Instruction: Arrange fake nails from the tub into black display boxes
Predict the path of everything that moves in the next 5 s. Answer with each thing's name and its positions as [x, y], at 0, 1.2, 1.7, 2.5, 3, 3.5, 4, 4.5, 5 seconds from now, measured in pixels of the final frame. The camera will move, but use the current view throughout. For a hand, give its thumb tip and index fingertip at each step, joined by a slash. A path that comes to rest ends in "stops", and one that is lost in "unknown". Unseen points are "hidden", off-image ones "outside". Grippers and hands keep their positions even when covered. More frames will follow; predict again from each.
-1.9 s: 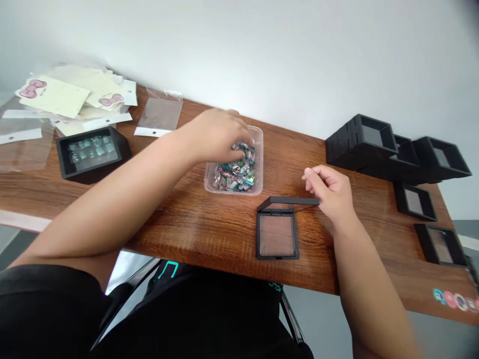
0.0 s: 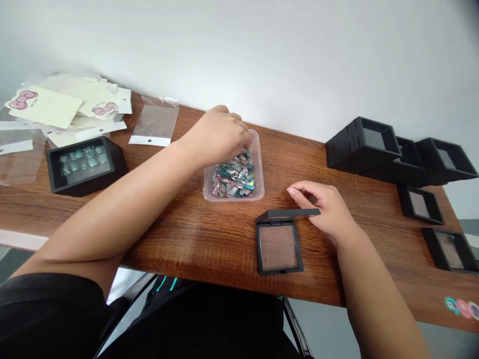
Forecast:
black hinged display box: [279, 241] [279, 241] [279, 241] [279, 241] [279, 241] [280, 221] [278, 216] [278, 214] [274, 208]
pale grey-green fake nail: hidden [315, 179] [314, 219] [308, 235] [306, 240] [299, 222] [297, 221] [294, 215] [294, 205]
left hand: [243, 145]/[243, 150] [328, 196]/[348, 239] [314, 243]/[321, 267] [308, 301]/[313, 296] [309, 249]/[295, 245] [303, 231]/[290, 229] [301, 227]/[292, 228] [298, 221]/[287, 223] [293, 278]/[306, 252]
right hand: [290, 193]/[289, 199] [291, 193]/[289, 199] [289, 195]/[286, 201] [294, 188]/[291, 192] [339, 193]/[337, 214] [286, 229]/[305, 234] [294, 220]/[296, 221] [294, 220]/[295, 221] [299, 202]/[299, 210]

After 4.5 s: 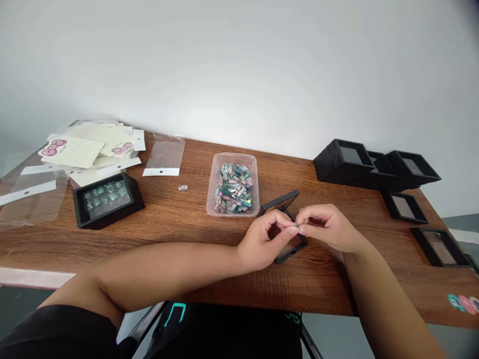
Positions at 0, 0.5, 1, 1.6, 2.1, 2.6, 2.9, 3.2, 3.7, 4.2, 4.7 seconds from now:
pale grey-green fake nail: [296, 226] [295, 218] [285, 225] [274, 233] stops
left hand: [300, 232]/[291, 234] [304, 289]/[313, 261] [301, 305]/[310, 268] [299, 309]/[310, 273] [299, 309]/[309, 273] [297, 310]/[307, 273] stops
right hand: [297, 231]/[299, 233] [299, 215]/[300, 222] [281, 236]/[283, 241] [279, 238]/[275, 232] [277, 237]/[275, 232] [275, 234]/[264, 232] [281, 241]/[271, 230] [282, 203]/[276, 202] [250, 180]/[241, 178] [245, 172]/[244, 173] [247, 174]/[251, 172]

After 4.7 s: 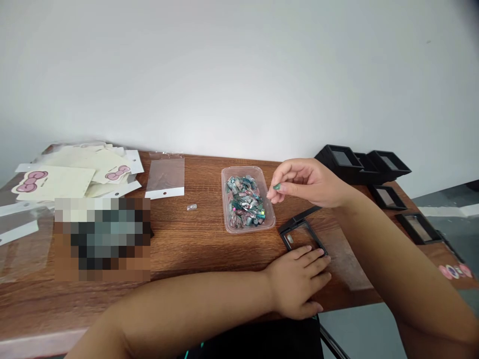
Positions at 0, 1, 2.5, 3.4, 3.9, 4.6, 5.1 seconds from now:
small green fake nail: [277, 186] [325, 249] [300, 231] [303, 230] [302, 229] [297, 235] [293, 238]
right hand: [275, 190]/[274, 187] [325, 253]/[320, 257] [304, 233]/[306, 238] [305, 235]/[311, 238] [304, 232]/[313, 238] [300, 239]/[309, 244] [294, 235]/[311, 245]

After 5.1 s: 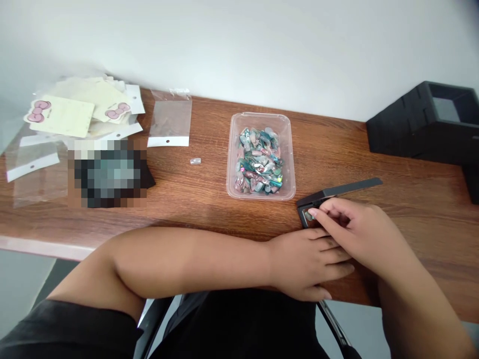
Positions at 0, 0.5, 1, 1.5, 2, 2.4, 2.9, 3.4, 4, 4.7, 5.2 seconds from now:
black hinged display box: [323, 212] [326, 217] [330, 221] [331, 220] stops

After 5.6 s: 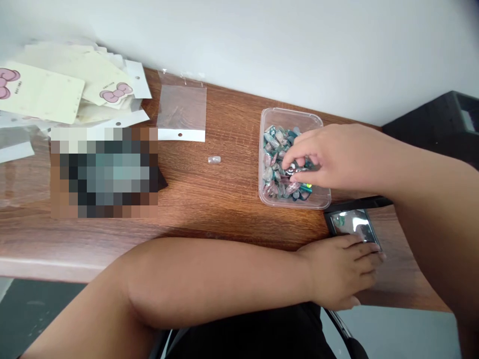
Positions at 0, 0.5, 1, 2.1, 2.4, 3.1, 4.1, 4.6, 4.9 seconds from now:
black hinged display box: [353, 226] [351, 226] [350, 226] [344, 216] [343, 216] [347, 219] [354, 230] [350, 226] [352, 226]
long dark teal fake nail: hidden [306, 183] [321, 177] hidden outside [430, 218] hidden hidden hidden
wide sage green fake nail: hidden hidden hidden hidden hidden hidden hidden [363, 210] [367, 220]
right hand: [299, 175]/[291, 172] [314, 188]/[301, 186] [327, 185]/[311, 181] outside outside [418, 228]/[446, 226] [289, 190]/[285, 196] [370, 218]/[373, 211] unknown

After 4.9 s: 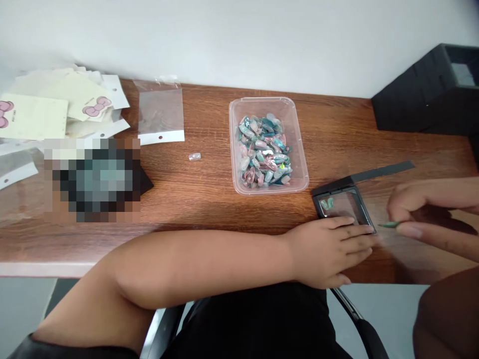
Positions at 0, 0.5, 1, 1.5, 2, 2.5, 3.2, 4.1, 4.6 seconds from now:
wide sage green fake nail: [338, 197] [355, 207] [341, 211] [341, 208] [341, 204] [341, 201] [340, 205] [340, 204] [341, 209]

